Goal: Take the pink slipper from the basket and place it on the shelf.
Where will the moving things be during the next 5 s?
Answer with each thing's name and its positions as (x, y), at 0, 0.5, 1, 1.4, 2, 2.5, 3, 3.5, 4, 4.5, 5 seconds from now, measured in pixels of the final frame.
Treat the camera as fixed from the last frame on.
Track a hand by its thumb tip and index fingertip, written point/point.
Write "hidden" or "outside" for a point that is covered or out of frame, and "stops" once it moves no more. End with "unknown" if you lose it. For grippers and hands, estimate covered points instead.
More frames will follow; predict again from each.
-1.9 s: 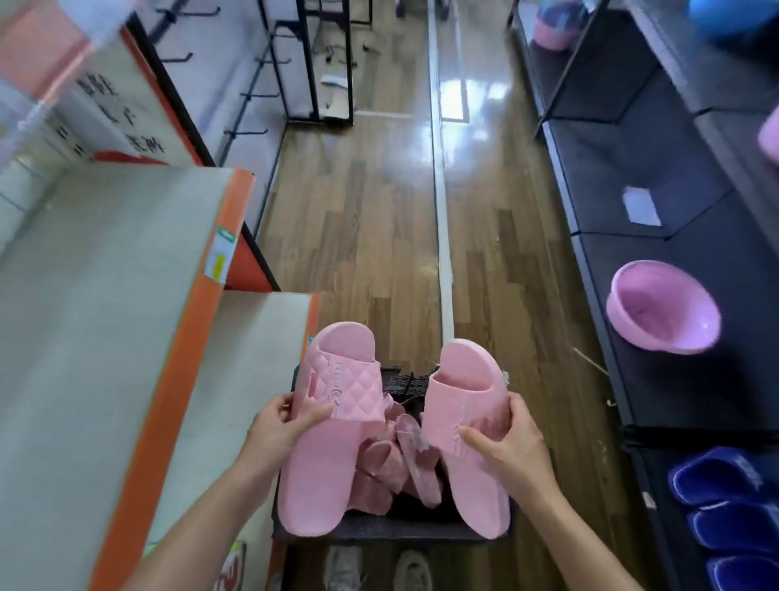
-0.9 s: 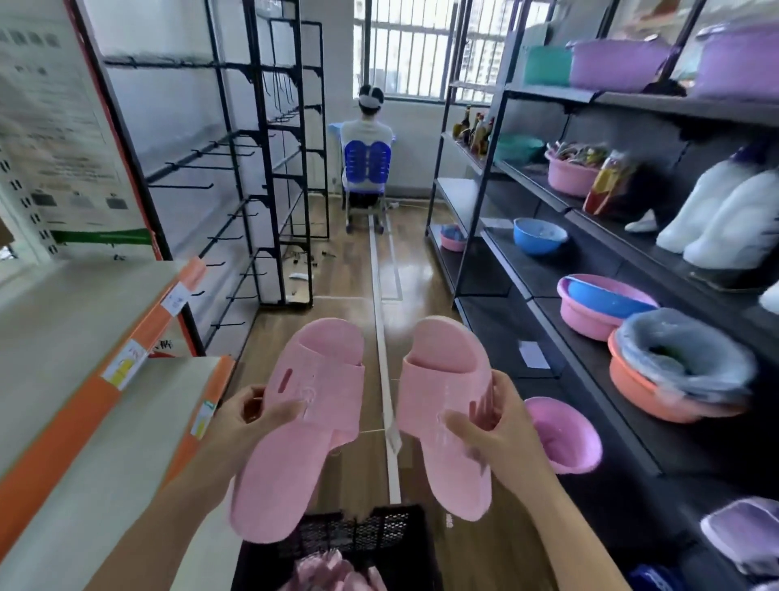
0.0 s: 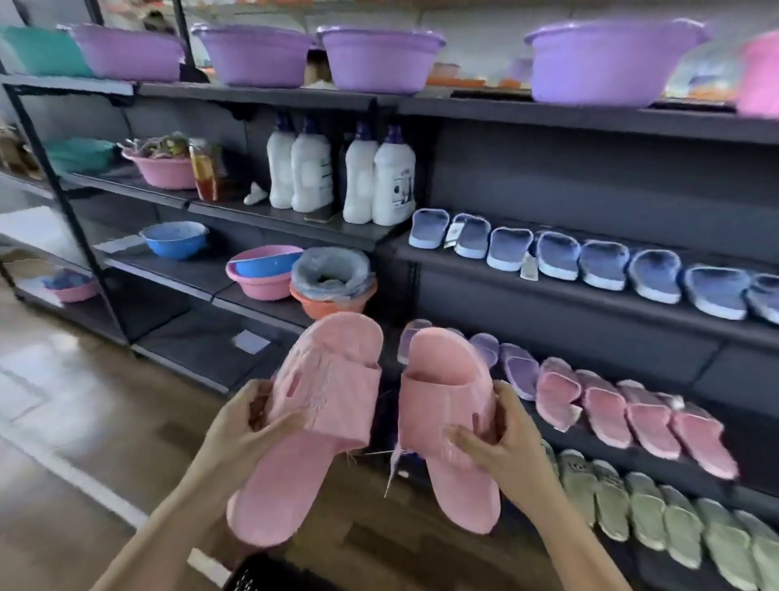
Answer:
pink quilted slipper: (310, 426) (536, 460) (762, 522) outside outside outside outside (758, 459) stops
pink quilted slipper: (449, 426) (680, 538) outside outside outside outside outside outside outside outside outside
left hand: (317, 414)/(296, 397) (561, 448)/(524, 411) (771, 509)/(743, 472) outside outside outside outside (762, 433)/(736, 427) outside outside (703, 429)/(685, 400)
right hand: (442, 427)/(469, 390) (687, 536)/(743, 495) outside outside outside outside outside outside outside outside outside/(763, 406)

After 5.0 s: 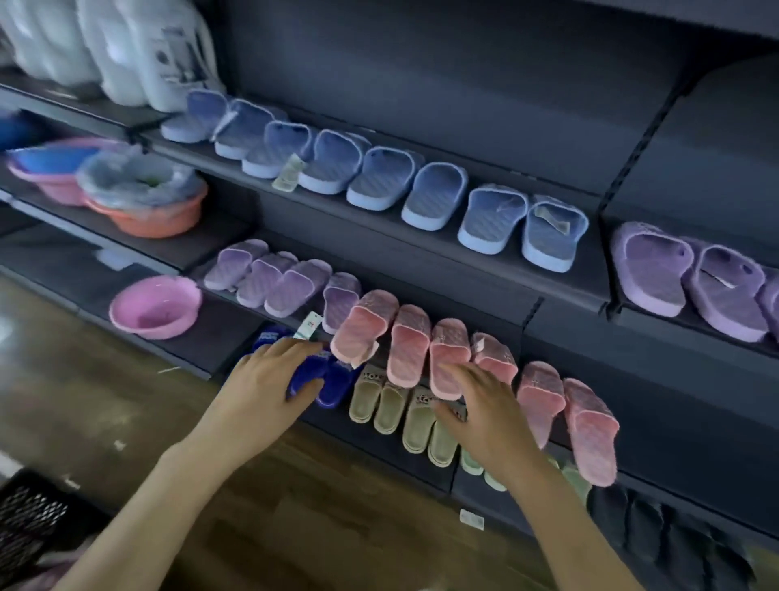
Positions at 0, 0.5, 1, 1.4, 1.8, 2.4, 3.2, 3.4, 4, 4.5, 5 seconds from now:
pink quilted slipper: hidden hidden hidden outside outside outside outside outside outside outside (42, 589)
left hand: (317, 383)/(323, 347) (56, 401)/(46, 373) outside outside outside outside outside outside outside outside outside
right hand: (428, 396)/(434, 358) (211, 352)/(202, 311) (22, 349)/(7, 327) outside outside outside outside outside (63, 581)/(63, 566) (17, 576)/(51, 560) (17, 579)/(39, 568)

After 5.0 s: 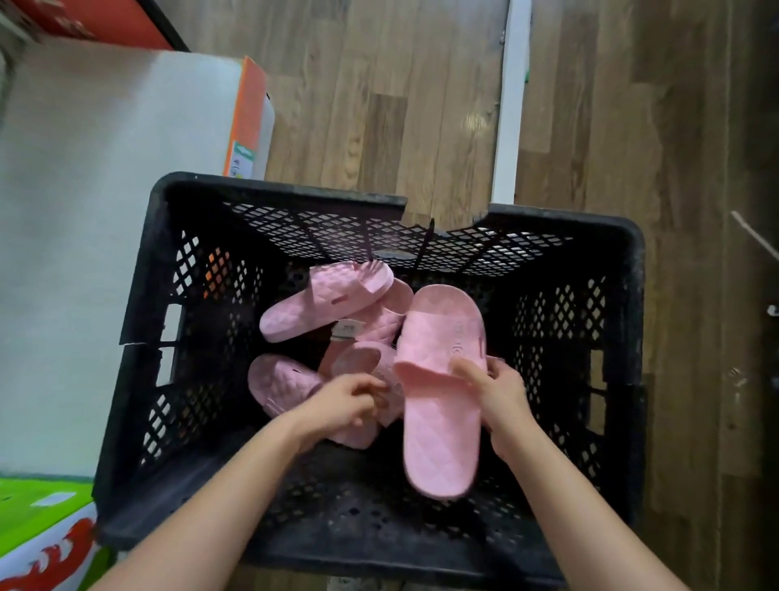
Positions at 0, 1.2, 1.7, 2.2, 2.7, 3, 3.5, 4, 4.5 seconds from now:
pink quilted slipper: (326, 299) (315, 355) (147, 405) hidden hidden hidden hidden hidden hidden
pink quilted slipper: (441, 388) (472, 406) outside hidden hidden hidden hidden hidden hidden
left hand: (376, 406)/(395, 397) (319, 364)/(317, 343) (125, 470)/(143, 380) unknown
right hand: (450, 358)/(461, 357) (471, 388)/(501, 366) unknown

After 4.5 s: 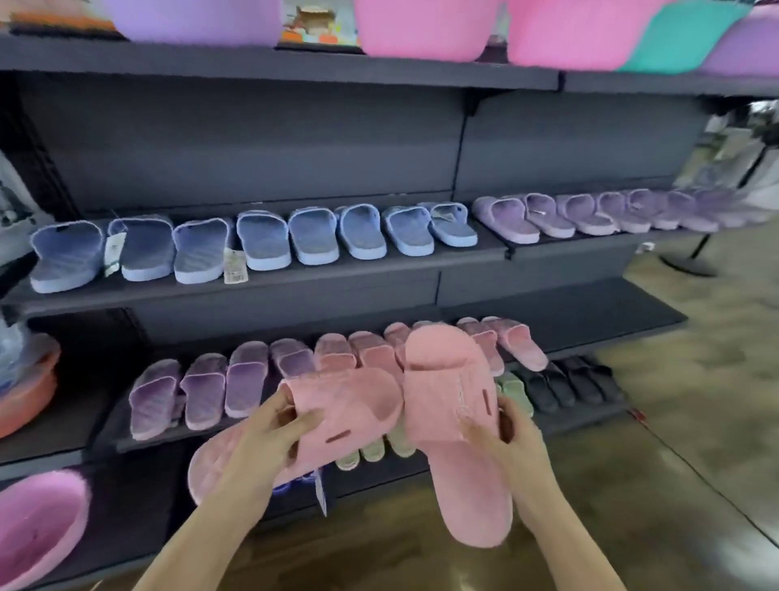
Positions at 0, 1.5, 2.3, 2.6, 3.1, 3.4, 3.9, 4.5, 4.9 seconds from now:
pink quilted slipper: (301, 429) (675, 346) (620, 307) (616, 308) (578, 318) (552, 326) (561, 317) stops
pink quilted slipper: (456, 430) outside (708, 311) (690, 303) (618, 324) (575, 325) stops
left hand: (323, 417)/(327, 394) (680, 343)/(680, 330) (626, 304)/(623, 301) (612, 311)/(616, 307) (580, 315)/(577, 315) (556, 322)/(552, 322) (570, 321)/(562, 316) (623, 299)/(608, 287) (630, 293)/(612, 281)
right hand: (457, 417)/(472, 398) outside (709, 299)/(706, 305) (695, 285)/(679, 298) (616, 309)/(615, 316) (573, 308)/(574, 313) (581, 315)/(576, 315) (649, 290)/(634, 281) (665, 278)/(648, 264)

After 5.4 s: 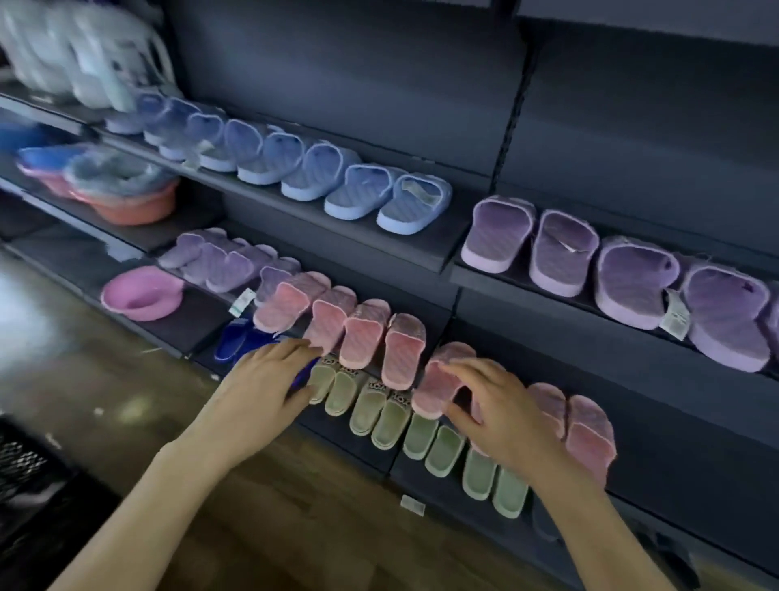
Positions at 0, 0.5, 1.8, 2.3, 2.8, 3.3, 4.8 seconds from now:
pink quilted slipper: hidden hidden outside outside outside outside (2, 561)
left hand: (316, 385)/(325, 344) (130, 440)/(114, 391) outside outside outside outside outside
right hand: (439, 399)/(434, 365) (290, 371)/(268, 346) outside outside outside outside (2, 567)/(4, 542)

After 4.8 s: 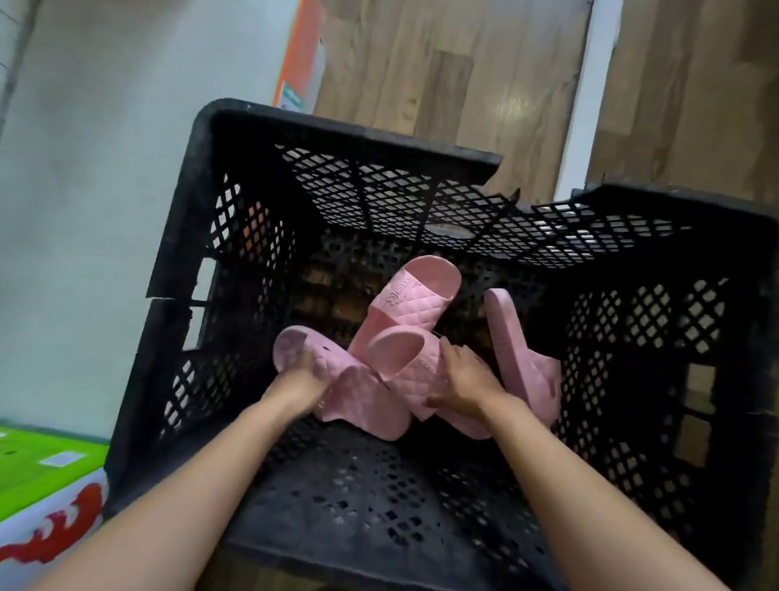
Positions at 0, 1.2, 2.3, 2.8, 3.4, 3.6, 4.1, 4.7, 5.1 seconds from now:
pink quilted slipper: (342, 384) (361, 360) hidden hidden hidden hidden hidden hidden hidden
pink quilted slipper: (425, 378) (457, 384) hidden hidden hidden hidden hidden hidden hidden
left hand: (333, 374)/(310, 353) (369, 361)/(339, 356) unknown
right hand: (420, 398)/(443, 337) (450, 391)/(474, 361) unknown

